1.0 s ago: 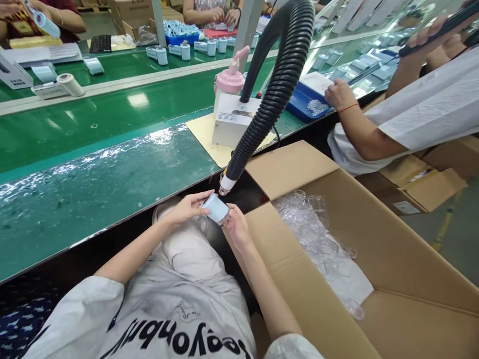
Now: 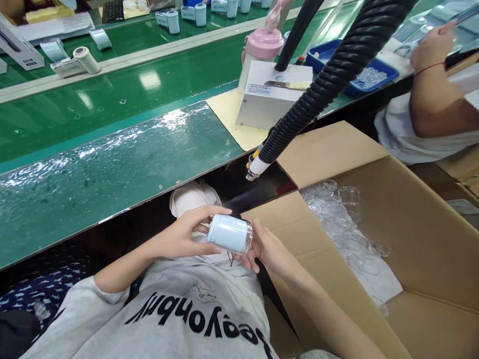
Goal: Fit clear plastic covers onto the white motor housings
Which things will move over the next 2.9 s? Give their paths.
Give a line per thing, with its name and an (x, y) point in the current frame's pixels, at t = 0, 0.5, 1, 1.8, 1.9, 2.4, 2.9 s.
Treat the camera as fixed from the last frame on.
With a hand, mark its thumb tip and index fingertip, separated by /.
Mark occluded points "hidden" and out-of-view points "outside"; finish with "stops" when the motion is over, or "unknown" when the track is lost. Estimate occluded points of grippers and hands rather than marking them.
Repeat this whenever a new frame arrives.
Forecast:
light blue motor housing: (228, 232) (229, 235) (225, 237) (220, 238) (220, 238) (220, 235) (221, 234)
clear plastic cover: (248, 237) (249, 238) (243, 242) (238, 243) (238, 243) (238, 240) (239, 237)
left hand: (222, 253)/(234, 214) (222, 261)/(235, 214) (216, 258)/(233, 213) (208, 262)/(224, 211) (209, 260)/(225, 213) (210, 250)/(223, 217) (214, 255)/(218, 216)
right hand: (246, 217)/(233, 239) (238, 254)/(236, 222) (235, 253)/(232, 228) (227, 257)/(229, 227) (226, 258)/(230, 224) (226, 256)/(230, 223) (230, 259)/(231, 217)

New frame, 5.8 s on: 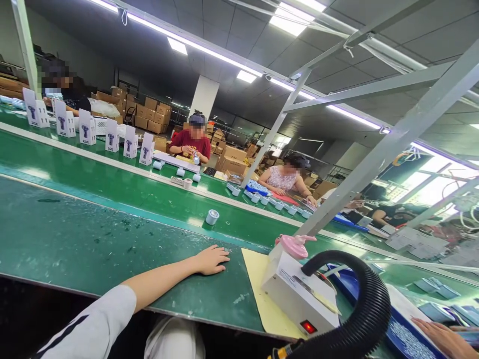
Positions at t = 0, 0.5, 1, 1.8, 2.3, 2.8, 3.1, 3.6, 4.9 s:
white handheld fan: (182, 182) (182, 182) (182, 182) (182, 182) (187, 181) (201, 231) (181, 292) (174, 325) (172, 347)
left hand: (225, 271)/(230, 262) (225, 271)/(230, 263) (209, 234)/(213, 220) (182, 187)/(181, 174) (188, 187)/(184, 181) (207, 260)/(205, 253) (187, 320)/(190, 300) outside/(179, 337) (183, 315)/(193, 325)

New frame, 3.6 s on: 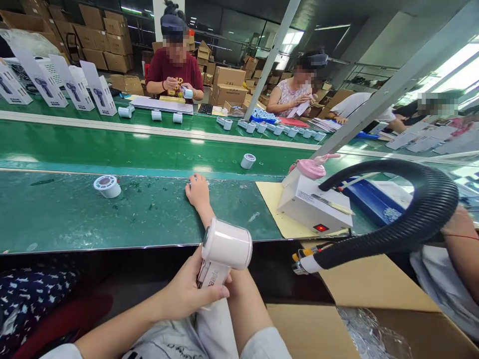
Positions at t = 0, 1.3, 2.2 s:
white handheld fan: (222, 259) (225, 282) (213, 235)
left hand: (231, 289)/(225, 262) (228, 252)/(238, 255) (224, 240)/(216, 236)

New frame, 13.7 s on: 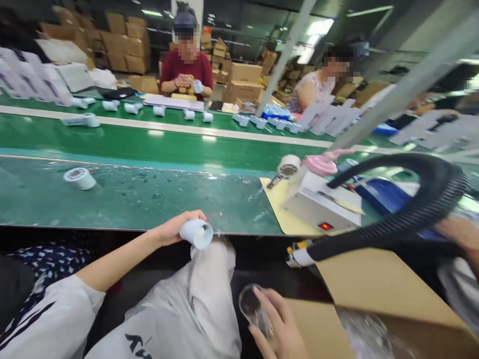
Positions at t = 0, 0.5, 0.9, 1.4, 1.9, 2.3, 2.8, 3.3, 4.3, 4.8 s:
light blue motor housing: (197, 232) (228, 287) (235, 283) (239, 288) (240, 294) (244, 284) (245, 287) (265, 286) (272, 314) (266, 312)
clear plastic cover: hidden (251, 291) (253, 298) (254, 302) (258, 308) (259, 295) (262, 299) (281, 303) (293, 336) (285, 333)
black ribbed hose with air nozzle: (423, 209) (423, 209) (423, 209) (423, 209) (423, 209) (411, 226) (421, 233) (411, 239) stops
left hand: (198, 213)/(201, 222) (240, 282)/(239, 290) (238, 310)/(246, 278) (239, 311)/(249, 271) (231, 321)/(255, 279) (239, 306)/(252, 269) (239, 309)/(254, 270) (258, 304)/(276, 270) (255, 336)/(292, 301) (246, 333)/(287, 297)

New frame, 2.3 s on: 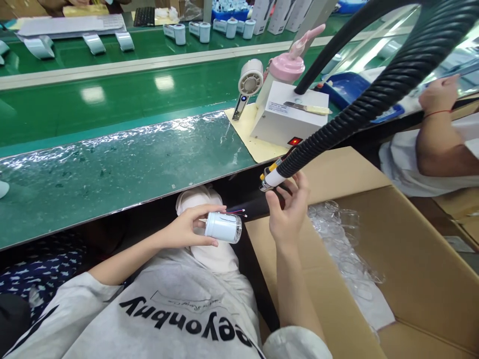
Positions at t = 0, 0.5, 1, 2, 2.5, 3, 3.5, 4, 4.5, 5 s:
light blue motor housing: (222, 226) (223, 229) (243, 218) (249, 240) (243, 242) (242, 244) (242, 249) (240, 245) (205, 204) (207, 227)
clear plastic cover: (237, 229) (239, 231) (258, 226) (268, 249) (261, 250) (260, 253) (261, 256) (264, 257) (299, 250) (392, 347)
black ribbed hose with air nozzle: (378, 98) (389, 101) (378, 113) stops
left hand: (220, 246)/(228, 210) (221, 249)/(229, 210) (238, 236)/(250, 201) (238, 263)/(265, 223) (230, 264)/(259, 222) (228, 268)/(256, 226) (230, 272)/(260, 233) (226, 266)/(253, 230) (207, 213)/(212, 195) (211, 208)/(215, 220)
right hand: (265, 189)/(286, 171) (275, 179)/(281, 165) (250, 232)/(250, 213) (256, 263)/(265, 237) (263, 250)/(255, 233) (268, 244)/(252, 237) (267, 233)/(250, 247) (270, 239)/(257, 248) (323, 245)/(298, 249) outside

